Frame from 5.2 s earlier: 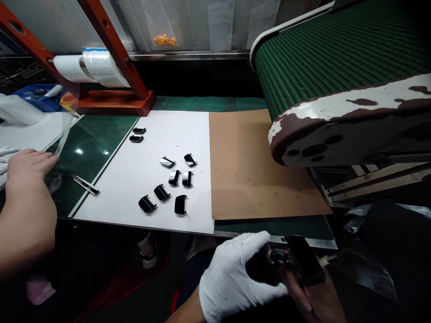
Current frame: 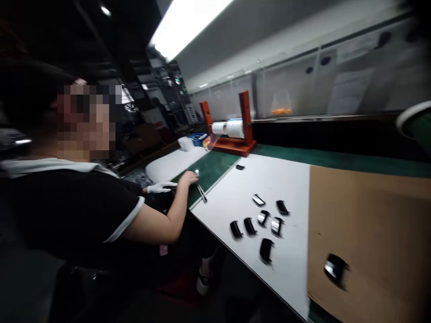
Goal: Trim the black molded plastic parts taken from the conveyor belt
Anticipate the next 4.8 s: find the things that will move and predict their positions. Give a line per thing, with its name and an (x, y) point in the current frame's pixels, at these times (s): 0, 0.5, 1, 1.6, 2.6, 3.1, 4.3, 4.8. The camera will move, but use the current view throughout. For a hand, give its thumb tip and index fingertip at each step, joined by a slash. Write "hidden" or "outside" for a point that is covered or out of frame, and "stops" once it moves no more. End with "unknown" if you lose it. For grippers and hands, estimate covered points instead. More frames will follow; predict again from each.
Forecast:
left hand: (304, 292)/(306, 285) (208, 203)/(208, 200) outside outside unknown

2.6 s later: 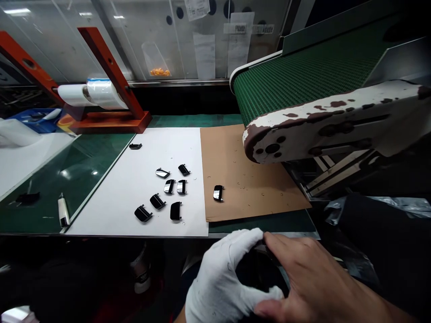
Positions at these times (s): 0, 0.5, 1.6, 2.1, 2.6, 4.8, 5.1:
glossy black plastic part: (218, 193) (218, 193) (218, 193) (218, 193) (218, 193) (219, 196) (236, 228)
glossy black plastic part: (255, 267) (254, 265) (251, 259) (250, 257) (248, 260) (190, 200) (190, 200)
cream-handled trimming knife: hidden hidden hidden (264, 264) (284, 262) hidden hidden
left hand: (277, 282)/(263, 236) (274, 284)/(265, 236) (273, 280)/(256, 230) (274, 284)/(258, 229) (280, 285)/(259, 230) (227, 210)/(226, 178) (256, 264)/(232, 191)
right hand: (253, 306)/(260, 257) (258, 307)/(261, 255) (255, 299)/(266, 263) (258, 295)/(267, 272) (263, 265)/(259, 265) unknown

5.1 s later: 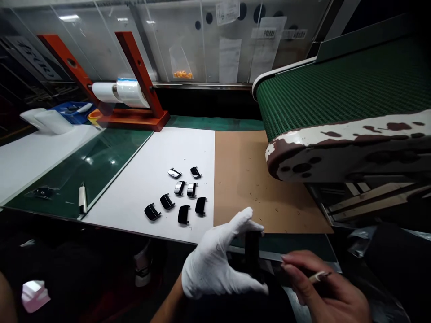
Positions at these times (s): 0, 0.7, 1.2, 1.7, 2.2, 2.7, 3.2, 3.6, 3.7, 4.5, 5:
glossy black plastic part: (252, 251) (264, 293) (261, 290) (262, 286) (258, 277) (264, 292) (263, 291) (264, 291) (264, 290) (270, 291) (269, 290)
cream-handled trimming knife: hidden (323, 286) (312, 282) (310, 279) (292, 277) (287, 276) (279, 273) (277, 274) (277, 274) (281, 272) (280, 275)
left hand: (270, 297)/(251, 209) outside/(276, 237) outside/(272, 235) outside/(275, 234) outside/(264, 227) outside/(272, 235) outside/(268, 237) outside/(265, 239) outside/(266, 239) outside/(270, 236) outside/(268, 240)

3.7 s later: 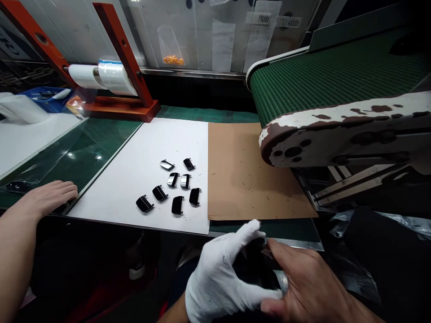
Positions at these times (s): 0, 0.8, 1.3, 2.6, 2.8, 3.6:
glossy black plastic part: (256, 263) (261, 261) (260, 262) (261, 258) (262, 259) (265, 255)
cream-handled trimming knife: (267, 251) (271, 250) (271, 252) (270, 254) (269, 254) (277, 257)
left hand: (284, 301)/(258, 221) (287, 302)/(261, 217) (279, 299)/(260, 220) (278, 296)/(256, 215) (278, 295)/(257, 217) (298, 306)/(258, 209)
right hand: (264, 309)/(264, 265) (260, 310)/(268, 262) (266, 313)/(267, 263) (264, 310)/(270, 266) (266, 310)/(267, 265) (291, 320)/(282, 278)

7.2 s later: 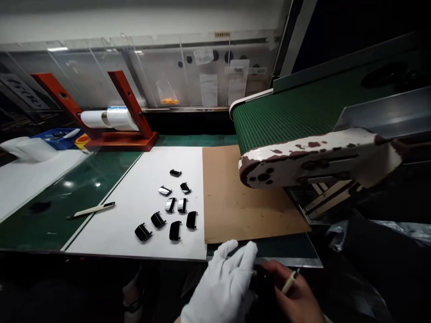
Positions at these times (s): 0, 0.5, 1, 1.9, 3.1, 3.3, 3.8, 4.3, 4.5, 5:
cream-handled trimming knife: (290, 282) (307, 280) (304, 279) (287, 267) outside (343, 307) (303, 276) (293, 269) (293, 269) (287, 266)
glossy black plastic part: (283, 203) (252, 262) (247, 270) (247, 280) (251, 301) (233, 263) (220, 222) stops
glossy black plastic part: (263, 285) (292, 273) (286, 274) (279, 283) (266, 284) (306, 293) (268, 271) (257, 273) (258, 273) (251, 272)
black plastic runner: hidden (270, 269) (265, 271) (262, 273) (260, 294) (278, 280) (284, 268) (276, 264) (276, 264) (267, 275)
left hand: (244, 277)/(256, 244) (254, 314)/(239, 234) (267, 310)/(261, 237) (269, 303)/(246, 241) outside/(258, 302) (242, 271)/(241, 246) (233, 248)/(225, 213) (279, 301)/(258, 234) (279, 296)/(257, 234) (258, 278)/(254, 241)
right hand: (258, 282)/(256, 278) (277, 281)/(291, 279) (272, 284)/(283, 282) (264, 274)/(260, 276) (268, 309)/outside (296, 289)/(299, 300) (281, 263)/(280, 271) (269, 261)/(269, 271) (271, 258)/(267, 261) (261, 259)/(258, 261)

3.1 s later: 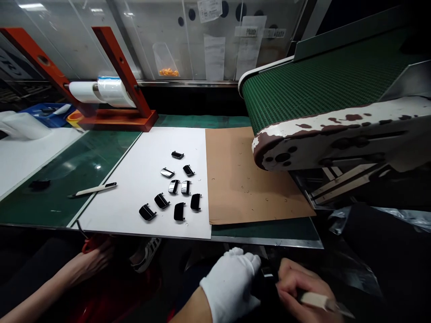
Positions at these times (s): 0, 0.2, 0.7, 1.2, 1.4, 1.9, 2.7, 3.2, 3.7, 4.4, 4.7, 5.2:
cream-handled trimming knife: (320, 302) (355, 288) (312, 258) (303, 251) (303, 252) (296, 248) (289, 258) (290, 272) (287, 270) (280, 265) (278, 264) (273, 263)
glossy black plastic part: (257, 278) (238, 244) (225, 205) stops
glossy black plastic part: (273, 265) (315, 274) (275, 252) (264, 254) (265, 255) (258, 253) (278, 301) (267, 267) (255, 255) (265, 280) (264, 279) (261, 277)
black plastic runner: (267, 273) (285, 261) (292, 250) (284, 247) (285, 246) (274, 256) (277, 263) (279, 266) hidden hidden hidden hidden
left hand: (265, 298)/(262, 279) (248, 251)/(247, 228) (239, 230)/(230, 196) (285, 279)/(267, 218) (285, 275)/(267, 218) (265, 258)/(263, 225) outside/(292, 271) (256, 268)/(262, 247) (275, 279)/(264, 221) outside/(272, 234) (297, 321)/(272, 233) (295, 316)/(269, 234)
right hand: (276, 287)/(285, 307) (305, 270)/(306, 280) (290, 245)/(286, 253) (278, 243)/(276, 252) (280, 241)/(274, 243) (269, 241)/(263, 243) (280, 267)/(276, 282) (292, 270)/(283, 262) unknown

